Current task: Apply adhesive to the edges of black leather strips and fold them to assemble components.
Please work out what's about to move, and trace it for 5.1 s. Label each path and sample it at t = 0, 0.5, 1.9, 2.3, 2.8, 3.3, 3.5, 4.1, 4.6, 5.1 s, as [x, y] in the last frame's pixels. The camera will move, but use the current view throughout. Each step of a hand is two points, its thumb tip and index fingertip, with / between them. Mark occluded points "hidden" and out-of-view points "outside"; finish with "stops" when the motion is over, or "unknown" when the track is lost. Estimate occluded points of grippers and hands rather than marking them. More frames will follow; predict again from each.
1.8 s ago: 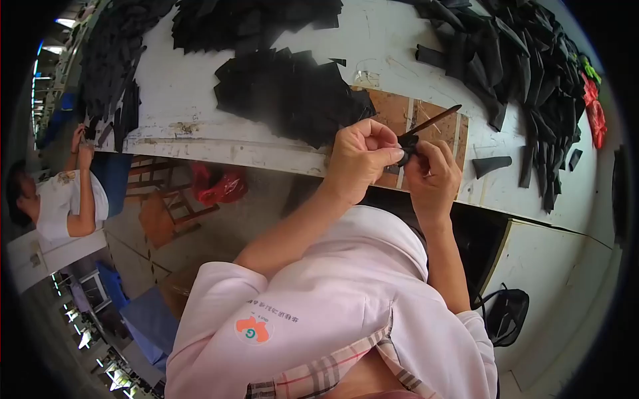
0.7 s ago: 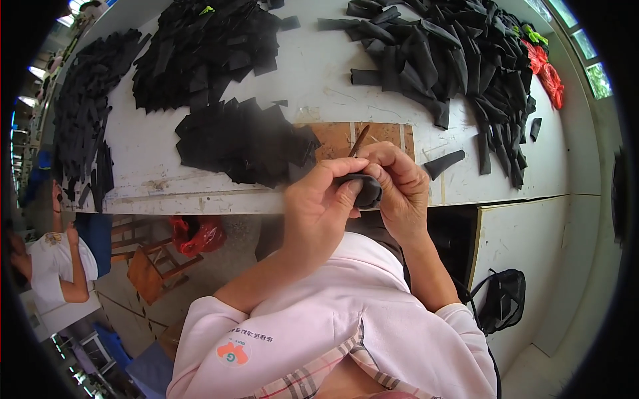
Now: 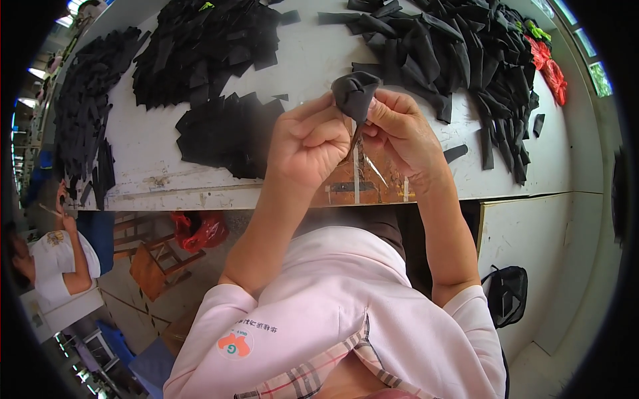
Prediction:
black stitched leather piece: [354, 95] [365, 137] [364, 126] [365, 132] [366, 137] [366, 137] [357, 134] [353, 133] [347, 136] [362, 117]
left hand: [327, 98]/[317, 102] [348, 132]/[350, 117] [373, 139]/[374, 120] [377, 140]/[375, 130] [371, 145]/[369, 139] [382, 139]/[381, 131] [348, 118]/[352, 110] [353, 125]/[350, 113] [338, 124]/[334, 117] [316, 112]/[311, 117]
right hand: [365, 93]/[359, 116] [356, 121]/[356, 139] [361, 155]/[366, 137] [357, 151]/[359, 143] [355, 150]/[356, 149] [354, 157]/[357, 151] [362, 153]/[370, 147] [356, 151]/[373, 150] [350, 156]/[365, 155] [358, 144]/[361, 149]

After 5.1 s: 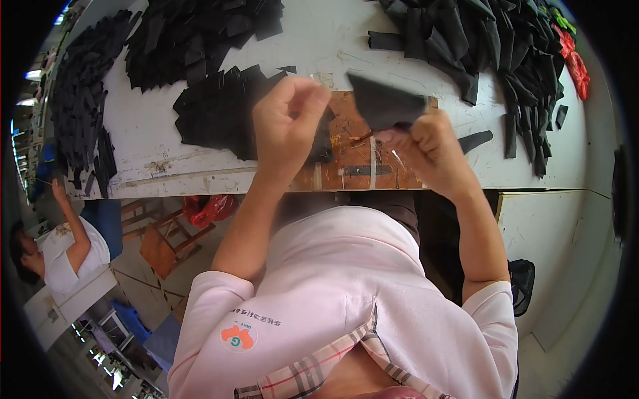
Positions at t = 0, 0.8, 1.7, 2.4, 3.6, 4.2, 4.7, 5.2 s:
black stitched leather piece: hidden [328, 143] [347, 204] [358, 212] [359, 161] [365, 155] [376, 157] [383, 161]
left hand: [330, 93]/[324, 97] [316, 150]/[316, 145] [340, 172]/[347, 172] [341, 184]/[344, 178] [358, 170]/[357, 147] [348, 154]/[347, 145] [373, 169]/[374, 142] [374, 156]/[370, 143]
right hand: [380, 136]/[383, 138] [339, 142]/[344, 159] [356, 213]/[369, 208] [361, 197]/[365, 192] [376, 160]/[373, 156] [377, 151]/[374, 161] [384, 158]/[391, 160] [394, 153]/[401, 158]

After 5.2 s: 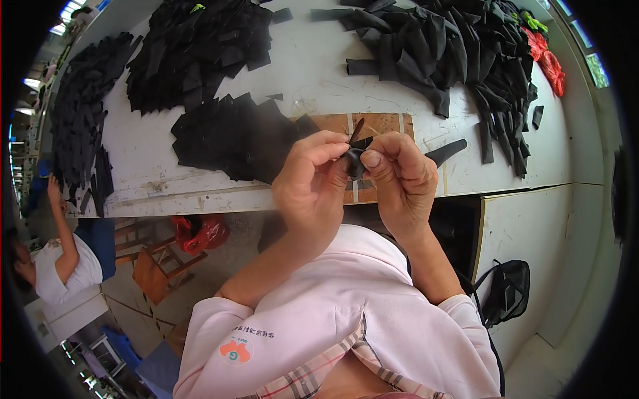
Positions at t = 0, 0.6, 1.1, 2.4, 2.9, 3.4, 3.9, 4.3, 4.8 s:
black stitched leather piece: [355, 161] [350, 126] [351, 123] [325, 121] [363, 127] [337, 135] hidden hidden hidden
black stitched leather piece: hidden hidden hidden hidden hidden hidden [330, 157] [368, 178] [382, 174]
left hand: [347, 157]/[343, 146] [329, 112]/[346, 103] [329, 116]/[333, 114] [317, 134]/[319, 122] [381, 138]/[377, 129] [321, 121]/[326, 116] [326, 174]/[324, 170] [354, 203]/[359, 196] [328, 173]/[342, 170]
right hand: [364, 153]/[371, 157] [370, 108]/[367, 131] [366, 109]/[358, 128] [345, 165]/[358, 137] [355, 157]/[357, 156] [344, 156]/[357, 153] [366, 162]/[360, 181] [363, 179]/[353, 177] [379, 174]/[369, 165]

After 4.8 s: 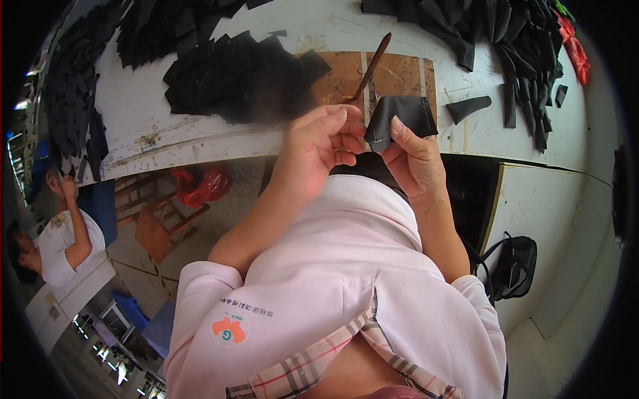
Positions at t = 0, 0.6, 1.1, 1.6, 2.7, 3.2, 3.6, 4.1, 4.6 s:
black stitched leather piece: [401, 119] [392, 120] [361, 105] [358, 106] [367, 80] [395, 118] [384, 107] [373, 75] [375, 74]
left hand: [338, 112]/[354, 110] [349, 113]/[363, 115] [353, 122]/[351, 117] [346, 108]/[344, 101] [353, 101]/[355, 91] [395, 129]/[400, 99] [376, 102]/[376, 89] [343, 57]/[355, 48] [360, 64]/[354, 50]
right hand: [397, 118]/[385, 107] [395, 120]/[385, 106] [383, 122]/[400, 109] [366, 118]/[365, 110] [381, 101]/[373, 103] [415, 104]/[402, 98] [404, 89]/[403, 107] [387, 53]/[388, 79] [382, 54]/[379, 77]

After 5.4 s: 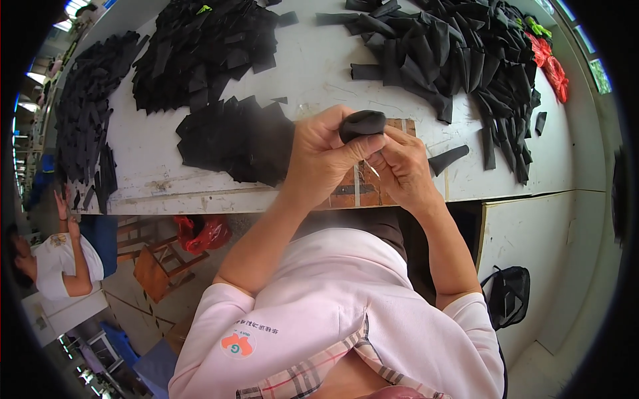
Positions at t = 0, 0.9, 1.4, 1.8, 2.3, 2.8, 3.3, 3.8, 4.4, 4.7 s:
black stitched leather piece: [361, 126] [371, 140] [343, 139] [369, 133] [466, 45] hidden hidden hidden hidden hidden
black stitched leather piece: hidden hidden hidden hidden hidden [278, 149] [295, 173] [306, 194] [322, 197] [327, 206]
left hand: [381, 144]/[379, 132] [368, 142]/[375, 129] [314, 129]/[324, 124] [350, 160]/[343, 147] [288, 143]/[286, 141] [260, 141]/[255, 141] [278, 163]/[281, 155] [300, 200]/[297, 173] [290, 169]/[301, 177] [305, 190]/[310, 187]
right hand: [362, 152]/[361, 143] [355, 158]/[354, 153] [355, 156]/[366, 158] [379, 164]/[378, 168] [458, 75]/[431, 73] [332, 186]/[331, 180] [304, 198]/[289, 162] [315, 197]/[321, 191] [335, 182]/[335, 186] [336, 188]/[339, 191]

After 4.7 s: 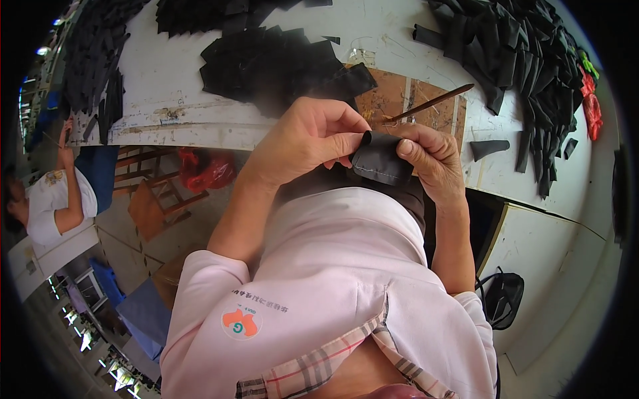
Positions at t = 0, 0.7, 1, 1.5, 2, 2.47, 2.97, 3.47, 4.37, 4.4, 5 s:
black stitched leather piece: [381, 160] [397, 128] [401, 123] [407, 128] [406, 145] [424, 134] [439, 87] [424, 103] [444, 105] [439, 102] [419, 89]
left hand: [366, 136]/[368, 135] [369, 136]/[369, 131] [376, 134]/[379, 131] [391, 151]/[397, 127] [393, 144]/[393, 120] [419, 135]/[423, 119] [422, 72]/[449, 65] [421, 102]/[416, 82] [451, 113]/[449, 100] [446, 112]/[445, 101] [408, 65]/[421, 64]
right hand: [396, 142]/[393, 147] [379, 148]/[392, 135] [386, 144]/[390, 135] [406, 147]/[407, 151] [426, 136]/[415, 148] [433, 127]/[436, 131] [466, 78]/[451, 100] [432, 90]/[421, 110] [413, 117]/[425, 117] [413, 116]/[421, 115] [413, 112]/[420, 113]

